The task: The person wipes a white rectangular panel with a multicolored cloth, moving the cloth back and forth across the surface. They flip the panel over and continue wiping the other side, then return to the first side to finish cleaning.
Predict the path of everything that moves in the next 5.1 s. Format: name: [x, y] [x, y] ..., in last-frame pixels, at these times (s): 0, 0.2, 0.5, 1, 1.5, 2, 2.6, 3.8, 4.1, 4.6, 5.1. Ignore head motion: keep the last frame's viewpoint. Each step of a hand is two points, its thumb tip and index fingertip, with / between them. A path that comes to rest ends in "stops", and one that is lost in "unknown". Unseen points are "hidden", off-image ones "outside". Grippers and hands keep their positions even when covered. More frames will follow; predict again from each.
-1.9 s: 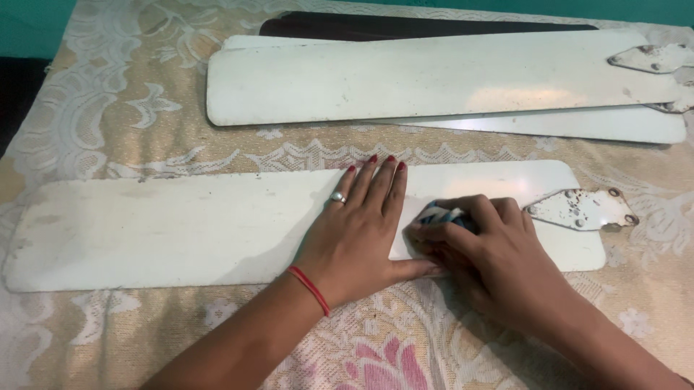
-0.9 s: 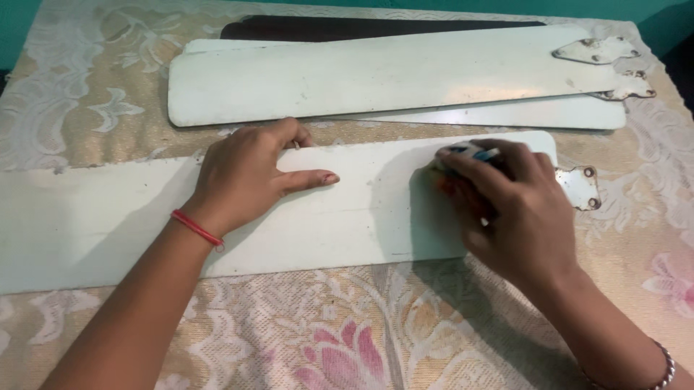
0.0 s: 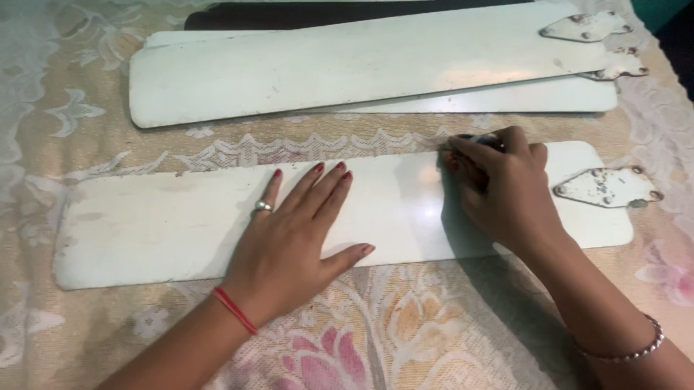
multicolored cloth: [470, 155] [457, 157] [439, 164] [415, 171] [387, 174] [369, 172] [324, 166] [272, 177] [268, 189] [249, 198] [229, 204]
left hand: [370, 248]/[343, 175] [370, 246]/[344, 175] [372, 246]/[344, 175] [376, 246]/[335, 172] [374, 252]/[335, 175] [375, 255]/[329, 168] [334, 279]/[277, 158] [275, 282]/[215, 184] [275, 285]/[210, 183] [278, 287]/[206, 181] [225, 293]/[144, 187]
right hand: [455, 173]/[453, 143] [444, 178]/[444, 150] [436, 188]/[426, 162] [412, 202]/[400, 173] [387, 206]/[371, 176] [366, 208]/[351, 181] [327, 197]/[313, 175] [293, 210]/[267, 199] [276, 220]/[258, 208] [265, 234]/[244, 220] [243, 236]/[218, 226]

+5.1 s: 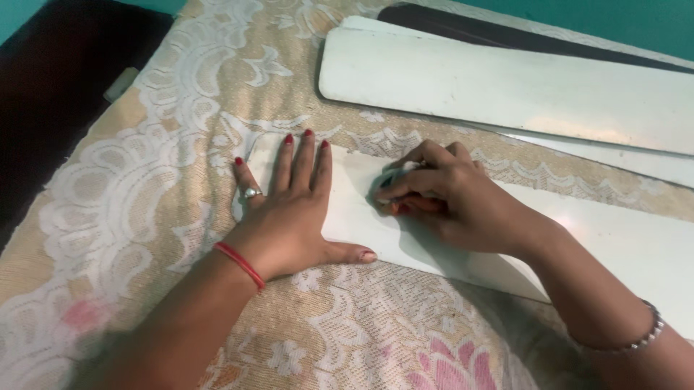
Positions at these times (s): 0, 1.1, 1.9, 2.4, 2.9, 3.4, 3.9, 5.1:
multicolored cloth: [399, 183] [348, 153] [307, 162] [290, 167] [286, 159] [283, 145] [279, 131] [260, 186]
left hand: [369, 263]/[320, 145] [308, 246]/[267, 135] [305, 250]/[251, 110] [297, 248]/[246, 101] [290, 248]/[237, 111] [292, 248]/[244, 111] [292, 249]/[242, 112] [275, 174]/[228, 99]
right hand: [402, 216]/[382, 200] [347, 188]/[335, 177] [305, 199]/[298, 184] [290, 203]/[278, 186] [282, 189]/[270, 176] [284, 174]/[273, 160] [274, 172]/[266, 154] [266, 222]/[253, 200]

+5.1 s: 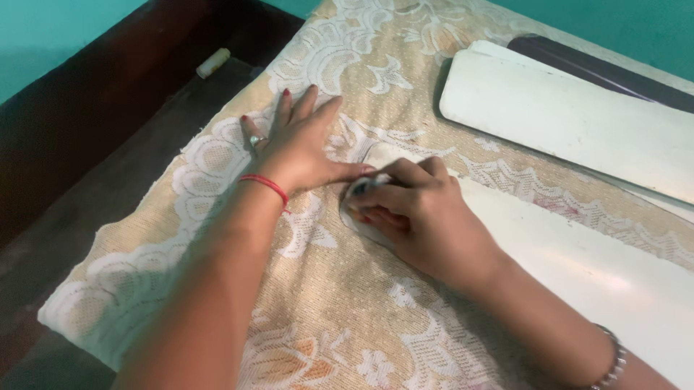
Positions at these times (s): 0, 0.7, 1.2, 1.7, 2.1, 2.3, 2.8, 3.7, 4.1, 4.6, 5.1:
multicolored cloth: [367, 192] [358, 204] [382, 212] [404, 219] [420, 208] [443, 237] [444, 217] [465, 234] [465, 236] [486, 255] [496, 256]
left hand: [371, 180]/[339, 99] [363, 169]/[342, 102] [368, 172]/[332, 94] [365, 171]/[336, 93] [383, 173]/[417, 133] [382, 171]/[410, 140] [397, 225]/[409, 134] [396, 245]/[414, 137] [394, 246]/[412, 138] [395, 248]/[415, 138] [456, 252]/[459, 153]
right hand: [364, 228]/[356, 204] [353, 246]/[341, 226] [375, 256]/[362, 235] [389, 261]/[377, 244] [417, 256]/[400, 234] [435, 273]/[415, 253] [437, 254]/[419, 234] [452, 269]/[430, 244] [457, 274]/[437, 249] [482, 291]/[459, 267] [483, 299]/[467, 273]

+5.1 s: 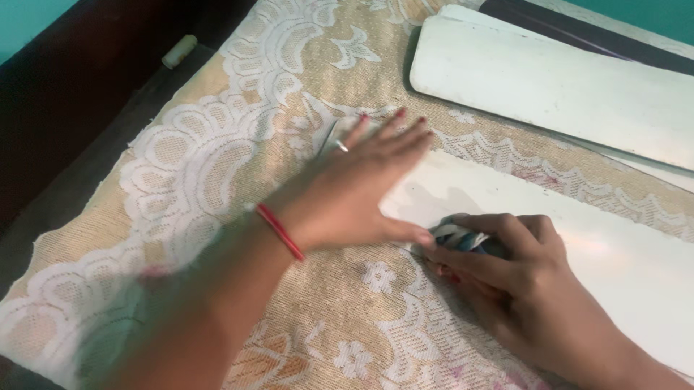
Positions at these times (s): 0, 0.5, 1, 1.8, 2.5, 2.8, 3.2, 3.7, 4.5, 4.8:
multicolored cloth: [460, 239] [471, 235] [482, 243] [487, 233] [481, 247] [483, 239] [518, 219] [550, 234] [534, 266] [571, 247]
left hand: [420, 237]/[422, 132] [429, 266]/[427, 143] [428, 198]/[430, 145] [467, 198]/[442, 138] [454, 198]/[449, 152] [457, 198]/[451, 153] [458, 202]/[454, 157] [462, 203]/[454, 157] [467, 206]/[458, 160] [470, 208]/[464, 161]
right hand: [447, 286]/[431, 259] [460, 281]/[443, 243] [474, 292]/[454, 252] [479, 285]/[470, 251] [475, 289]/[467, 266] [484, 282]/[467, 260] [501, 257]/[496, 231] [532, 286]/[520, 243] [524, 311]/[510, 289] [546, 282]/[535, 258]

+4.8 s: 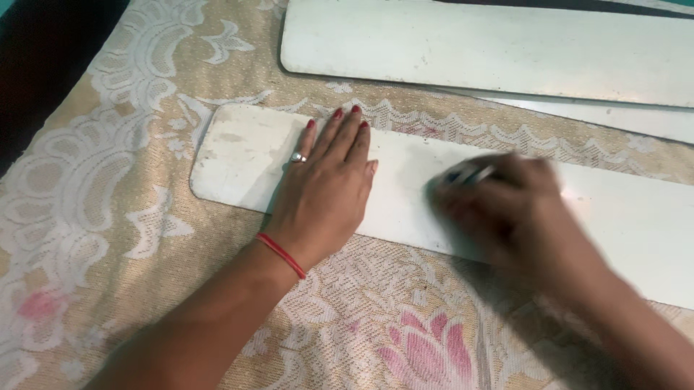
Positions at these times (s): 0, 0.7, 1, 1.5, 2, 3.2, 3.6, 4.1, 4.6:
multicolored cloth: [462, 179] [426, 210] [505, 192] [453, 193] [438, 192] [448, 171] [486, 167] [540, 215] [631, 192]
left hand: [376, 167]/[363, 125] [385, 176]/[377, 136] [388, 180]/[384, 138] [390, 182]/[388, 143] [392, 182]/[389, 142] [395, 180]/[395, 141] [410, 201]/[406, 142] [463, 197]/[442, 147] [470, 206]/[456, 153]
right hand: [448, 215]/[437, 197] [427, 251]/[411, 231] [496, 230]/[485, 224] [453, 235]/[435, 215] [448, 227]/[420, 197] [453, 217]/[426, 177] [486, 212]/[460, 174] [543, 264]/[505, 217] [595, 235]/[588, 188]

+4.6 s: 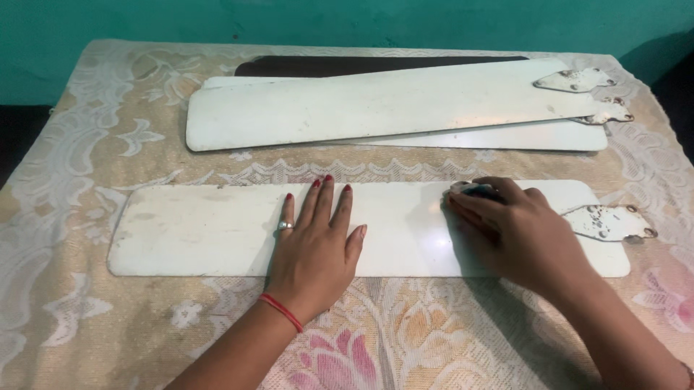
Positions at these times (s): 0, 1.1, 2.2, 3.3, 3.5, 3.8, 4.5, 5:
multicolored cloth: [471, 195] [420, 204] [481, 175] [477, 246] [411, 253] [484, 228] [512, 232] [520, 221]
left hand: [361, 229]/[345, 188] [370, 230]/[346, 186] [371, 230]/[345, 185] [370, 228]/[347, 185] [378, 232]/[365, 191] [383, 233]/[381, 195] [445, 227]/[432, 183] [448, 226]/[436, 181]
right hand: [457, 232]/[445, 197] [424, 240]/[404, 215] [464, 196]/[456, 181] [478, 280]/[455, 277] [434, 289]/[407, 277] [485, 256]/[459, 252] [503, 264]/[484, 247] [510, 245]/[501, 208]

